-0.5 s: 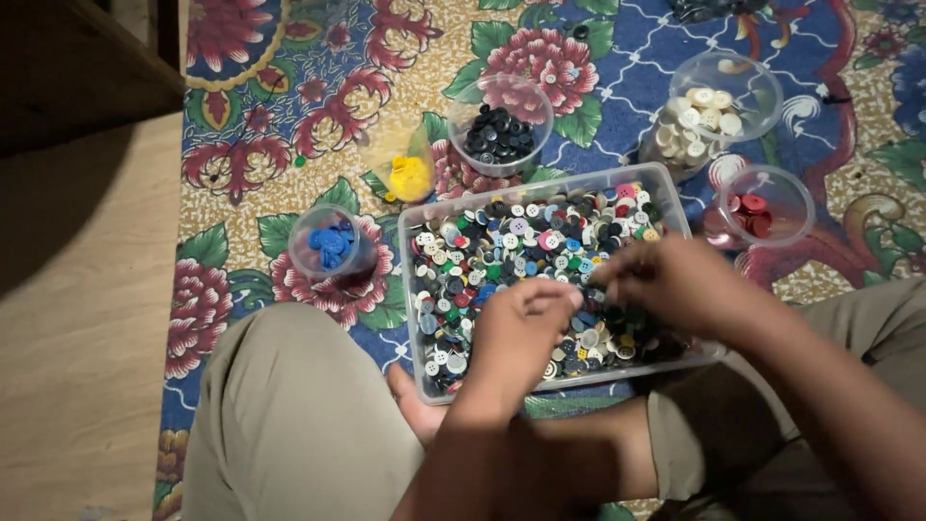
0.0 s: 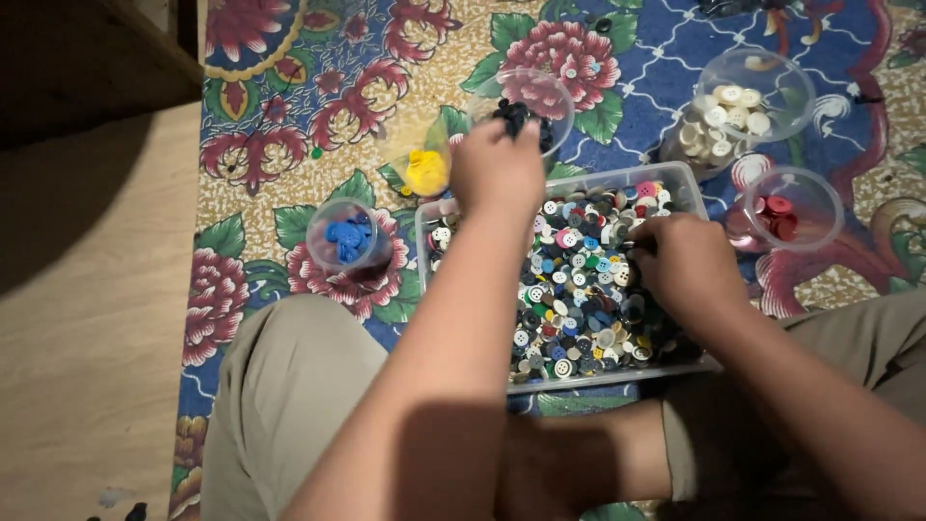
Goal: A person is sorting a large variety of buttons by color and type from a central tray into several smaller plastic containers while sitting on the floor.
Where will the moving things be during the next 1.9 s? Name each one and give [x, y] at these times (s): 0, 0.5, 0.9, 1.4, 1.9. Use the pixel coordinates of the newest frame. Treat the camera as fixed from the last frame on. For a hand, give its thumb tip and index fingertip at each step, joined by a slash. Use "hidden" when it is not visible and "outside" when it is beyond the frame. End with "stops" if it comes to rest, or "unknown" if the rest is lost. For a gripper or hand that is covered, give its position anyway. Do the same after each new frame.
black button: hidden [634, 242] [612, 277] hidden hidden
black button: hidden hidden hidden [631, 267] [593, 289]
left hand: [541, 134]/[520, 138] [598, 250]/[592, 234] [605, 274]/[594, 249] [560, 316]/[553, 286] [593, 301]/[575, 289]
right hand: [647, 260]/[636, 245] [658, 242]/[649, 214] [617, 295]/[604, 264] [631, 287]/[641, 258] [604, 313]/[604, 276]

